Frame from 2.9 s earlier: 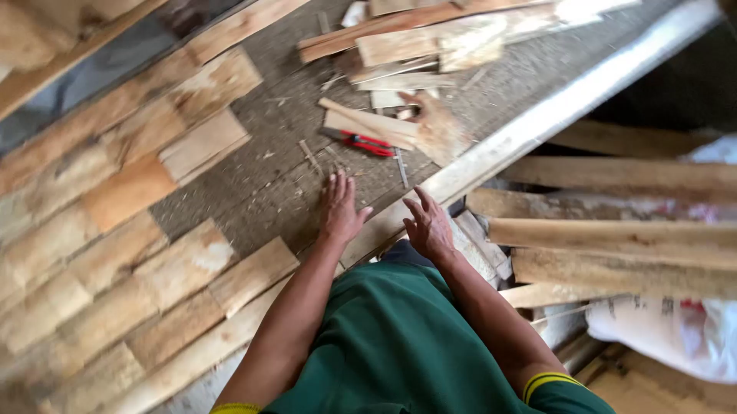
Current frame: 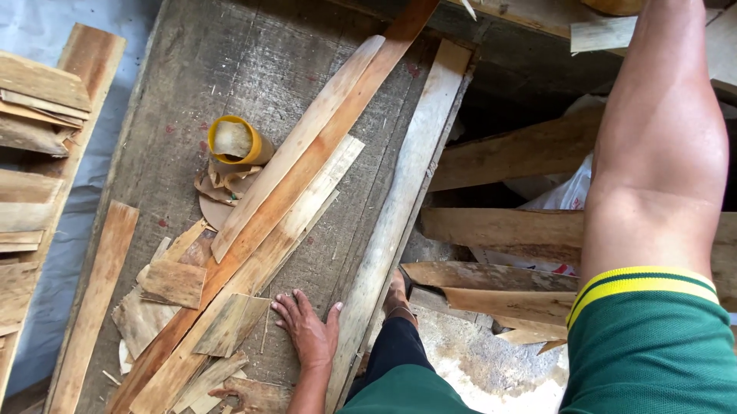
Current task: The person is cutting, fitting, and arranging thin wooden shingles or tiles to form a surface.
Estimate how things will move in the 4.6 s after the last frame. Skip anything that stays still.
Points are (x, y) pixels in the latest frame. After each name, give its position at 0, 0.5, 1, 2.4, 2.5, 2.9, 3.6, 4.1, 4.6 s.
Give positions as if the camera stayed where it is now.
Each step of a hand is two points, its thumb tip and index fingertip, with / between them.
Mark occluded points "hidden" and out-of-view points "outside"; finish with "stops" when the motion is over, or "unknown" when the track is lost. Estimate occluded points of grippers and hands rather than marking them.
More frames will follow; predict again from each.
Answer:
wide pale stained veneer strip: hidden hidden hidden hidden hidden hidden (375, 184) (364, 223) (353, 259)
curved orange-brown veneer strip: hidden hidden hidden hidden hidden (275, 154) (319, 237) (337, 299) (296, 343)
short whitish tapered veneer strip: hidden hidden hidden hidden hidden (265, 163) (341, 276) (340, 329) (339, 343)
left hand: (339, 304)/(293, 290) (336, 307)/(290, 293) (340, 308)/(295, 294) (352, 308)/(309, 297) (355, 306)/(312, 296) (342, 285)/(315, 283) (311, 346)/(315, 339) (302, 385)/(297, 377) (276, 396)/(263, 391)

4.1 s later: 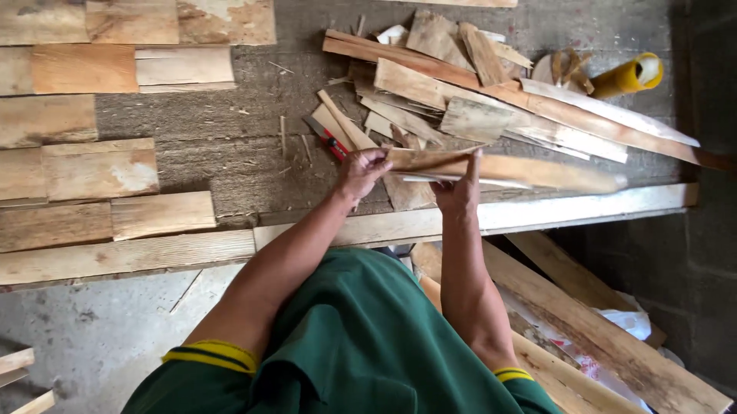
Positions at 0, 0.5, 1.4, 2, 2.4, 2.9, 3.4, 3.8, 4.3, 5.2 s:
red utility knife: (333, 145) (333, 145) (333, 145) (333, 145) (333, 145) (333, 145) (333, 145) (333, 145) (333, 145) (306, 154)
wide pale stained veneer strip: (570, 170) (533, 171) (473, 160) (468, 152) (485, 168) (532, 117) (399, 85) (290, 104) (286, 112) (136, 178)
curved orange-brown veneer strip: (501, 169) (468, 147) (474, 127) (481, 37) (501, 59) (476, 52) stops
short whitish tapered veneer strip: (463, 181) (442, 184) (449, 181) (471, 191) (513, 201) (531, 170) (522, 124) (529, 85) (496, 71) (496, 71)
left hand: (391, 162)/(393, 155) (367, 140)/(362, 125) (370, 108)/(367, 111) (325, 75)/(325, 82) (368, 89)/(368, 94) (379, 111)/(377, 117) (338, 164)/(337, 148) (280, 175)/(272, 161) (289, 184)/(277, 174) (167, 233)/(156, 220)
right hand: (478, 153)/(461, 157) (444, 171)/(439, 167) (458, 173)/(454, 158) (469, 185)/(468, 167) (495, 200)/(503, 181) (499, 180)/(508, 155) (523, 115)/(523, 105) (549, 76)/(527, 68) (420, 134)/(416, 136) (348, 158)/(328, 135)

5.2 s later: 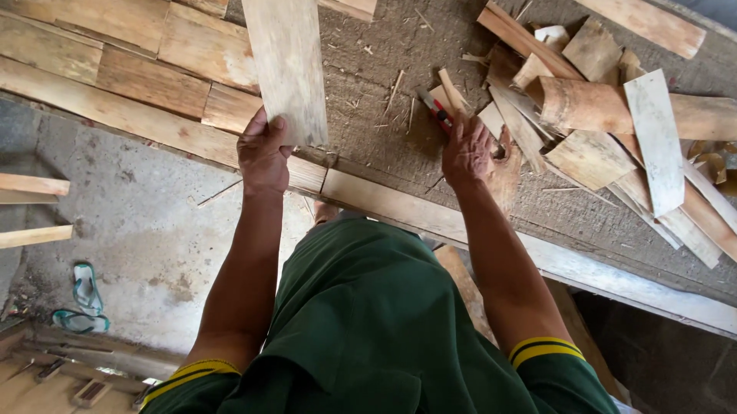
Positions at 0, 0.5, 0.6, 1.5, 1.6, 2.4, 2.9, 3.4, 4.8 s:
red utility knife: (443, 117) (525, 126) (584, 129) (469, 137) (441, 144) (423, 155) (491, 159) (501, 153) (429, 153)
wide pale stained veneer strip: (284, 48) (285, 55) (288, 58) (233, 79) (260, 75) (286, 56) (296, 50) (301, 44) (276, 41)
notched brown veneer scrap: (503, 175) (503, 175) (503, 175) (503, 175) (503, 175) (503, 175) (503, 175) (475, 172) (601, 89)
narrow light veneer offcut: (449, 103) (563, 107) (624, 109) (570, 141) stops
left hand: (282, 120)/(273, 100) (283, 125)/(274, 106) (284, 126)/(276, 108) (239, 133)/(226, 113) (261, 137)/(251, 117) (294, 144)/(289, 122) (304, 142)/(301, 121) (305, 148)/(303, 127) (292, 140)/(286, 120)
right hand: (462, 142)/(459, 110) (554, 134)/(550, 136) (580, 149)/(606, 136) (473, 147)/(472, 141) (455, 149)/(449, 147) (449, 157)/(441, 160) (466, 183)/(499, 168) (476, 166)/(509, 173) (448, 156)/(434, 135)

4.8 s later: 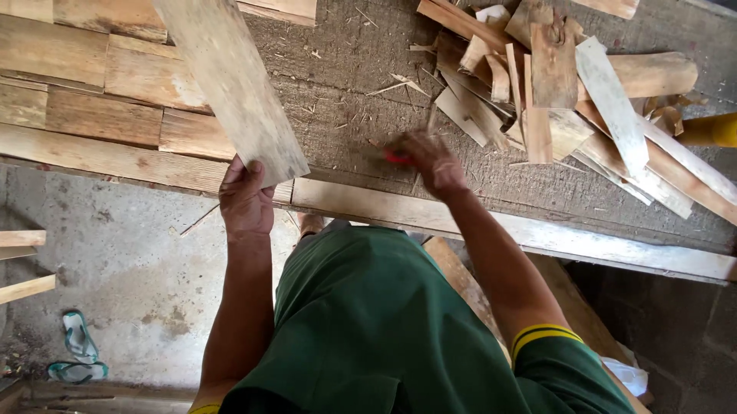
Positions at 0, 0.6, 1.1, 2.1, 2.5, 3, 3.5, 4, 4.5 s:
red utility knife: (397, 158) (373, 132) (352, 123) (454, 88) stops
wide pale stained veneer strip: (225, 69) (221, 69) (149, 95) (382, 81) (416, 121) (390, 158) (427, 152) (421, 141) (421, 141)
left hand: (257, 165)/(249, 146) (255, 161)/(247, 141) (215, 190)/(203, 172) (345, 190)/(353, 167) (369, 225)/(381, 207) (249, 162)/(259, 152) (270, 168)/(268, 159) (281, 243)/(267, 210) (287, 248)/(279, 216)
right hand: (420, 155)/(403, 137) (376, 143)/(382, 129) (362, 116)/(351, 96) (381, 120)/(328, 96) (387, 184)/(381, 141) (428, 227)/(442, 170) (447, 209)/(459, 153) (372, 209)/(378, 189) (307, 197)/(314, 192)

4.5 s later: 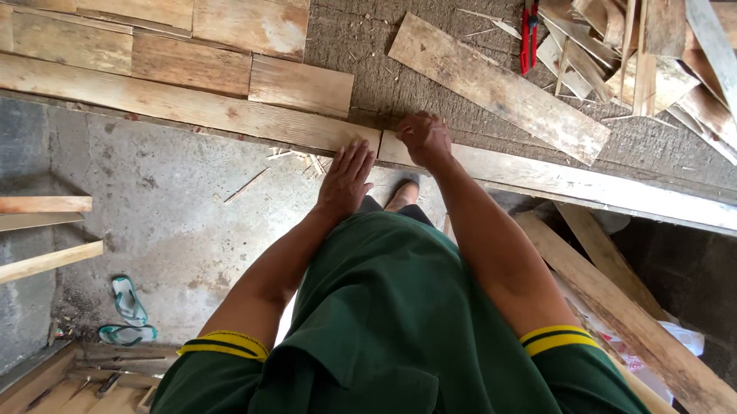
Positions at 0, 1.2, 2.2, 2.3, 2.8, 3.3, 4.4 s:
very long whitish wood strip: (576, 184) (576, 183) (570, 166) (571, 167) (574, 182) (572, 177) (583, 178)
right hand: (397, 133)/(401, 130) (392, 128)/(397, 130) (394, 131)/(399, 132) (393, 131)/(401, 131) (398, 129)/(405, 131) (397, 132)/(405, 134) (421, 111)/(424, 102)

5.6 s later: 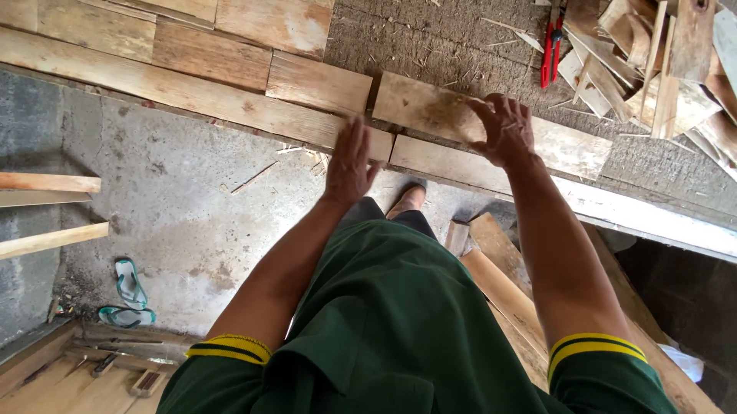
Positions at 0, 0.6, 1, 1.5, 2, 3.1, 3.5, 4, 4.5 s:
red utility knife: (552, 51) (552, 51) (552, 51) (552, 51) (547, 54) (492, 134) (465, 162) (460, 156) (458, 155)
wide pale stained veneer strip: (489, 125) (483, 132) (482, 133) (482, 146) stops
left hand: (386, 164)/(369, 124) (379, 152)/(365, 115) (379, 152)/(365, 115) (386, 156)/(377, 118) (432, 165)/(443, 137) (429, 165)/(444, 142) (421, 174)/(446, 156) stops
right hand: (468, 148)/(469, 99) (456, 157)/(458, 108) (455, 159)/(461, 107) (469, 145)/(485, 103) (538, 97)/(543, 60) (487, 151)/(501, 129) (455, 195)/(474, 154) (447, 185)/(469, 148) (446, 187)/(468, 148)

